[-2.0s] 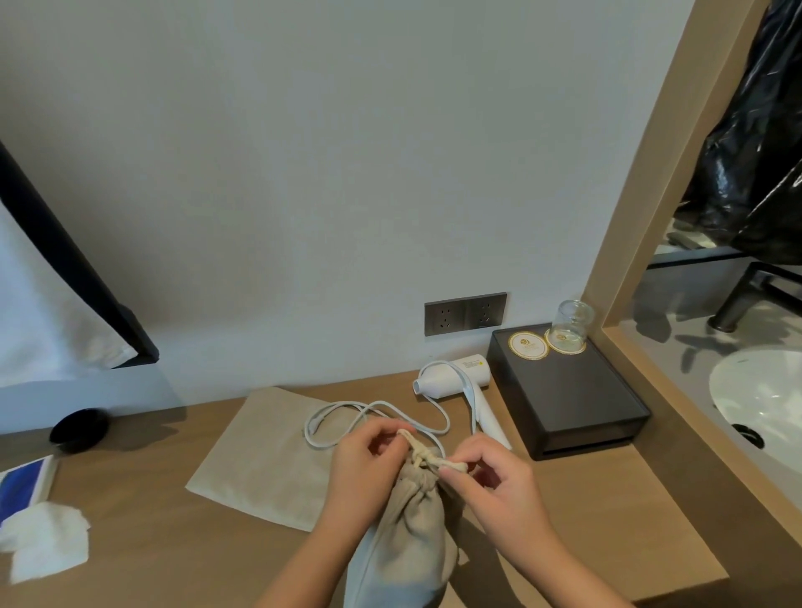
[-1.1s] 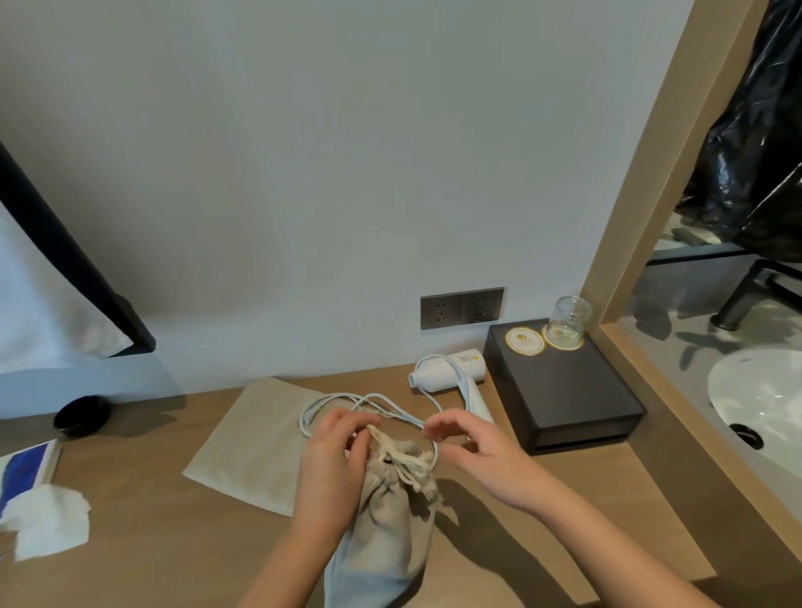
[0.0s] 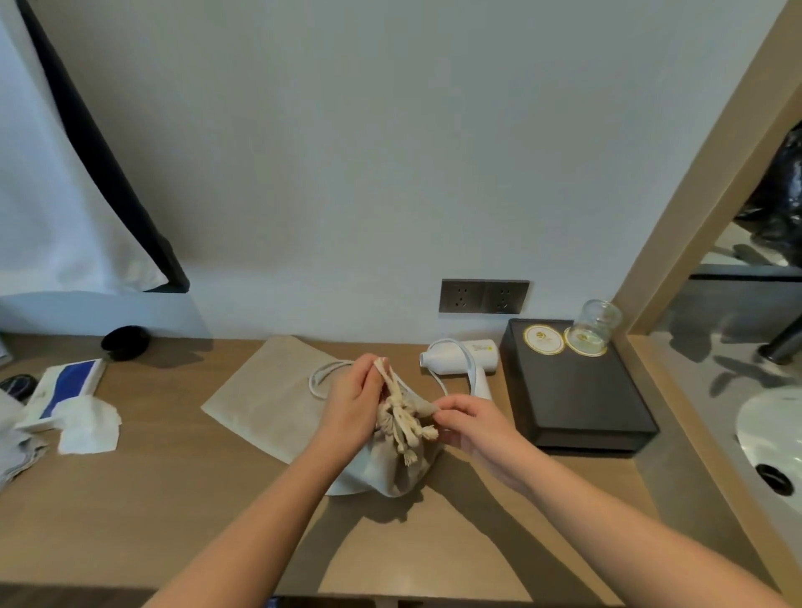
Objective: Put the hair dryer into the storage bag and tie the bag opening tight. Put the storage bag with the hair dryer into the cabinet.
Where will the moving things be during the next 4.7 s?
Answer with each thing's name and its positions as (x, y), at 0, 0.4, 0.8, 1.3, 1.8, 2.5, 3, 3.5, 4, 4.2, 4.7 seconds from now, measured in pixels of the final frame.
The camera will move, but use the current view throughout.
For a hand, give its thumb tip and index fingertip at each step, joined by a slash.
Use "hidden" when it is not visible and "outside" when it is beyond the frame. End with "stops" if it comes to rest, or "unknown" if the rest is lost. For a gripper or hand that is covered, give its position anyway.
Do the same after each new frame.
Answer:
filled beige drawstring bag: (391, 449) (395, 495) (374, 580) (388, 593) (409, 591) outside outside outside outside outside outside
left hand: (380, 360)/(386, 386) (395, 418)/(393, 449) (388, 562)/(392, 587) outside/(331, 589) (419, 569)/(398, 573) outside outside outside outside outside outside/(507, 582)
right hand: (433, 413)/(423, 417) (455, 443)/(443, 461) (441, 578)/(441, 577) (440, 603)/(436, 597) (429, 512)/(419, 544) outside outside outside outside/(534, 607) outside outside/(547, 599)

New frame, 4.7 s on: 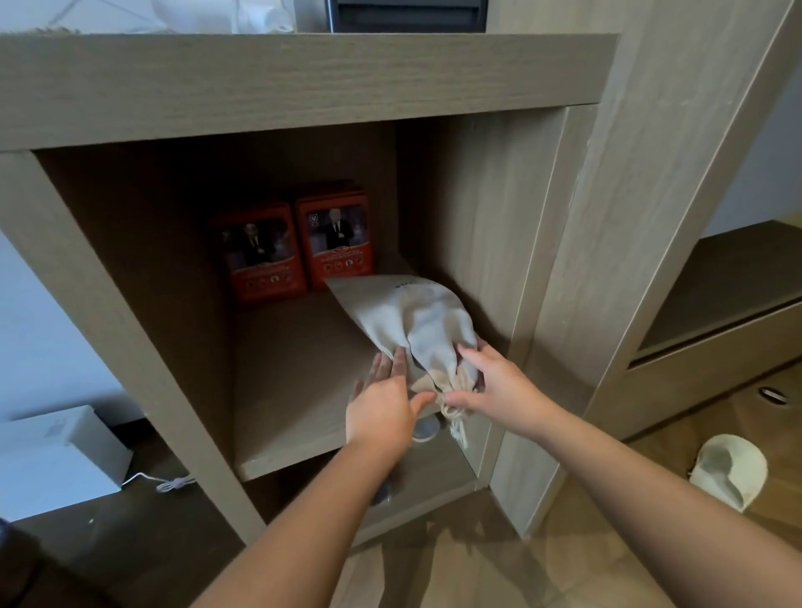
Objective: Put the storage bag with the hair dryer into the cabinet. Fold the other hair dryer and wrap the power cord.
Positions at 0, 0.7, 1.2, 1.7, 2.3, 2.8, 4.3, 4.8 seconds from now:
filled beige drawstring bag: (417, 326) (402, 295) (417, 192) (417, 192) (417, 192) (417, 192) hidden hidden
white folding hair dryer with cord: (232, 15) (232, 15) (232, 15) (232, 15) (232, 15) (232, 15) outside outside
left hand: (433, 385)/(398, 338) (417, 353)/(385, 313) (412, 388)/(378, 321) unknown
right hand: (439, 398)/(457, 339) (431, 350)/(439, 320) (424, 381)/(427, 317) unknown

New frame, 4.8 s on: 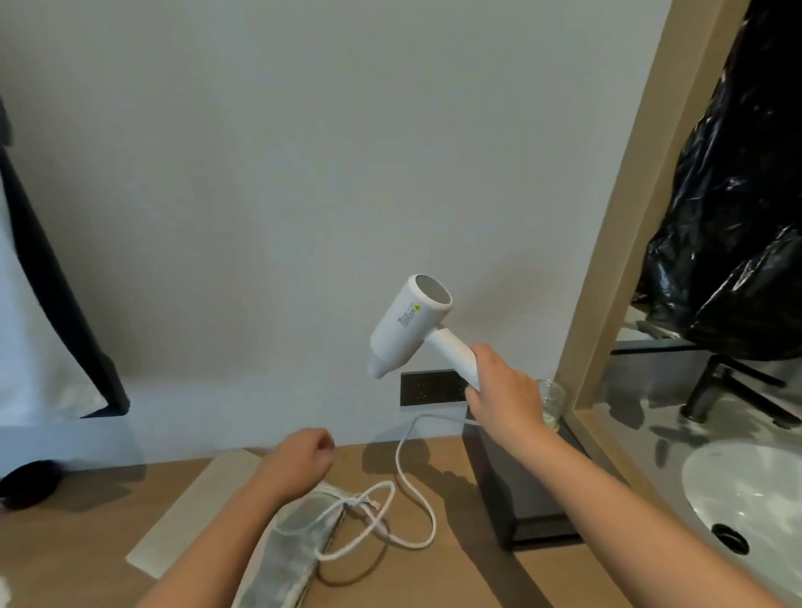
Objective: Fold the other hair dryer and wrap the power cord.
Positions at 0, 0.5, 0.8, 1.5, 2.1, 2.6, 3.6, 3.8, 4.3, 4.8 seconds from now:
white folding hair dryer with cord: (414, 323) (367, 353) (353, 350) (356, 365) (361, 368) (373, 377) (402, 331) (410, 328) (431, 350) (431, 381)
left hand: (326, 449)/(332, 446) (389, 357)/(374, 324) (372, 343)/(363, 328) (373, 342)/(362, 340) (369, 334)/(371, 345) (370, 340)/(374, 351) (406, 433)/(426, 415) (419, 433)/(417, 433) (393, 423)/(379, 437) (414, 352)/(368, 346)
right hand: (466, 383)/(470, 352) (449, 390)/(431, 360) (430, 381)/(437, 381) (420, 370)/(412, 380) (446, 337)/(422, 314) (418, 348)/(398, 342) (445, 349)/(438, 358) (457, 345)/(442, 356) (476, 372)/(471, 370) (470, 392)/(469, 388)

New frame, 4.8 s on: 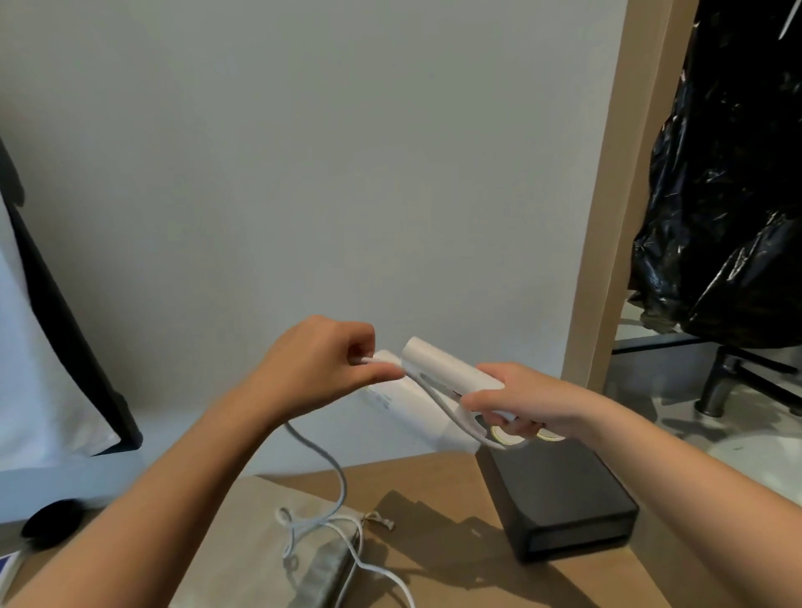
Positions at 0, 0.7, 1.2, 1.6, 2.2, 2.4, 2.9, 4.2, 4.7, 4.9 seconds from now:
white folding hair dryer with cord: (426, 395) (427, 462) (430, 483) (434, 460) (432, 444) (417, 471) (410, 446) (417, 401) (412, 381) (424, 367)
left hand: (398, 367)/(354, 365) (406, 357)/(405, 354) (411, 362)/(409, 361) (419, 369)/(415, 382) (417, 389)/(408, 400) (430, 385)/(411, 384) (406, 374)/(398, 394) (370, 360)/(366, 377) (432, 445)/(419, 425) (446, 463)/(442, 467)
right hand: (460, 403)/(461, 400) (452, 441)/(474, 441) (460, 426)/(471, 466) (465, 409)/(486, 454) (463, 407)/(476, 442) (445, 427)/(454, 456) (456, 450)/(462, 440) (450, 406)/(451, 371) (450, 376)/(448, 356) (458, 365)/(454, 341)

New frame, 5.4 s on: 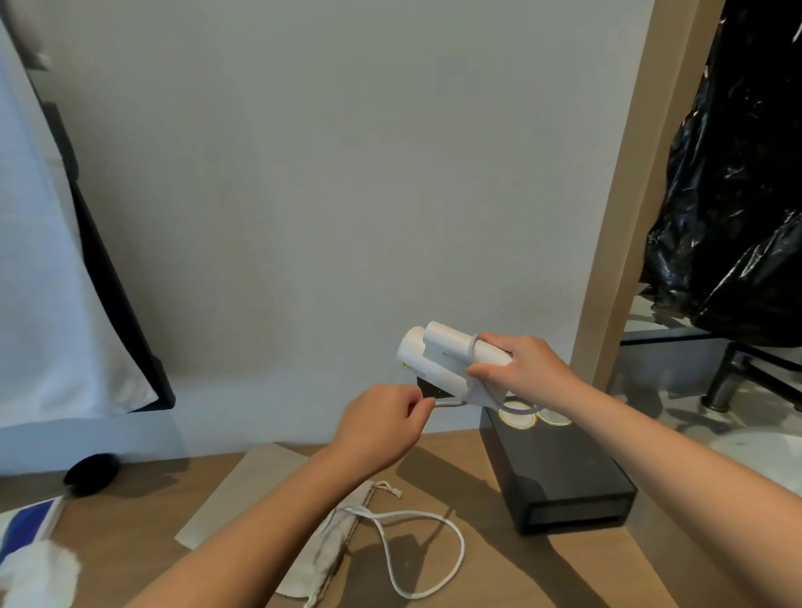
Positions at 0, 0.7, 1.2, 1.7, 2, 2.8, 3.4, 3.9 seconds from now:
white folding hair dryer with cord: (445, 364) (427, 421) (397, 429) (392, 414) (397, 411) (415, 345) (428, 322) (439, 319)
left hand: (430, 393)/(406, 421) (428, 355)/(401, 364) (400, 360)/(368, 367) (409, 363)/(384, 371) (412, 366)/(405, 371) (396, 381)/(394, 377) (425, 390)/(420, 381) (416, 381)/(420, 397)
right hand: (467, 365)/(467, 352) (461, 431)/(446, 409) (428, 439)/(409, 396) (427, 425)/(400, 369) (429, 420)/(406, 372) (445, 350)/(434, 322) (457, 328)/(450, 297) (466, 325)/(464, 298)

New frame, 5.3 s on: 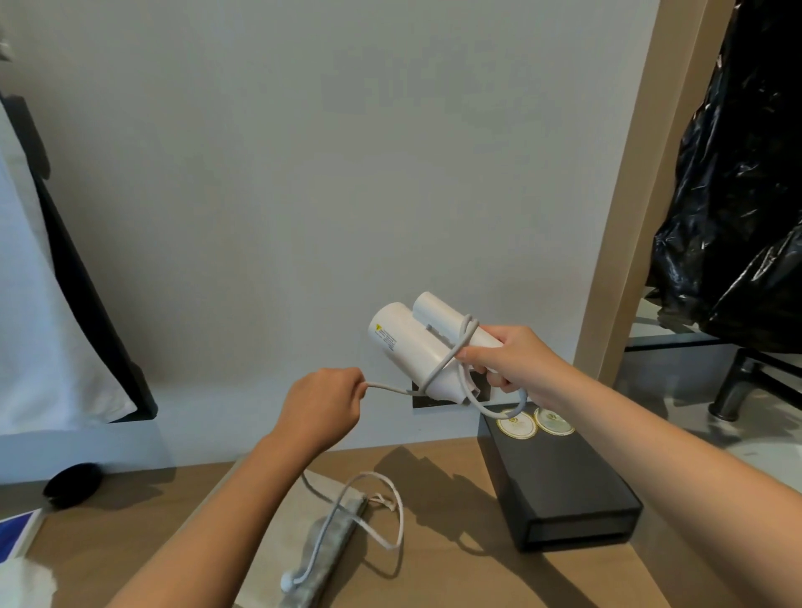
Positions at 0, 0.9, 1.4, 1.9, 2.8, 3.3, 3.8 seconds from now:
white folding hair dryer with cord: (424, 347) (409, 365) (400, 351) (420, 354) (407, 458) (388, 450) (385, 444)
left hand: (361, 376)/(359, 387) (410, 398)/(380, 393) (385, 382)/(371, 397) (385, 393)/(368, 400) (411, 376)/(366, 372) (388, 385)/(359, 397) (380, 393)/(372, 413)
right hand: (459, 354)/(456, 348) (439, 369)/(435, 353) (436, 359)/(432, 356) (448, 362)/(445, 352) (433, 452)/(415, 423) (423, 466)/(405, 384) (421, 459)/(396, 402)

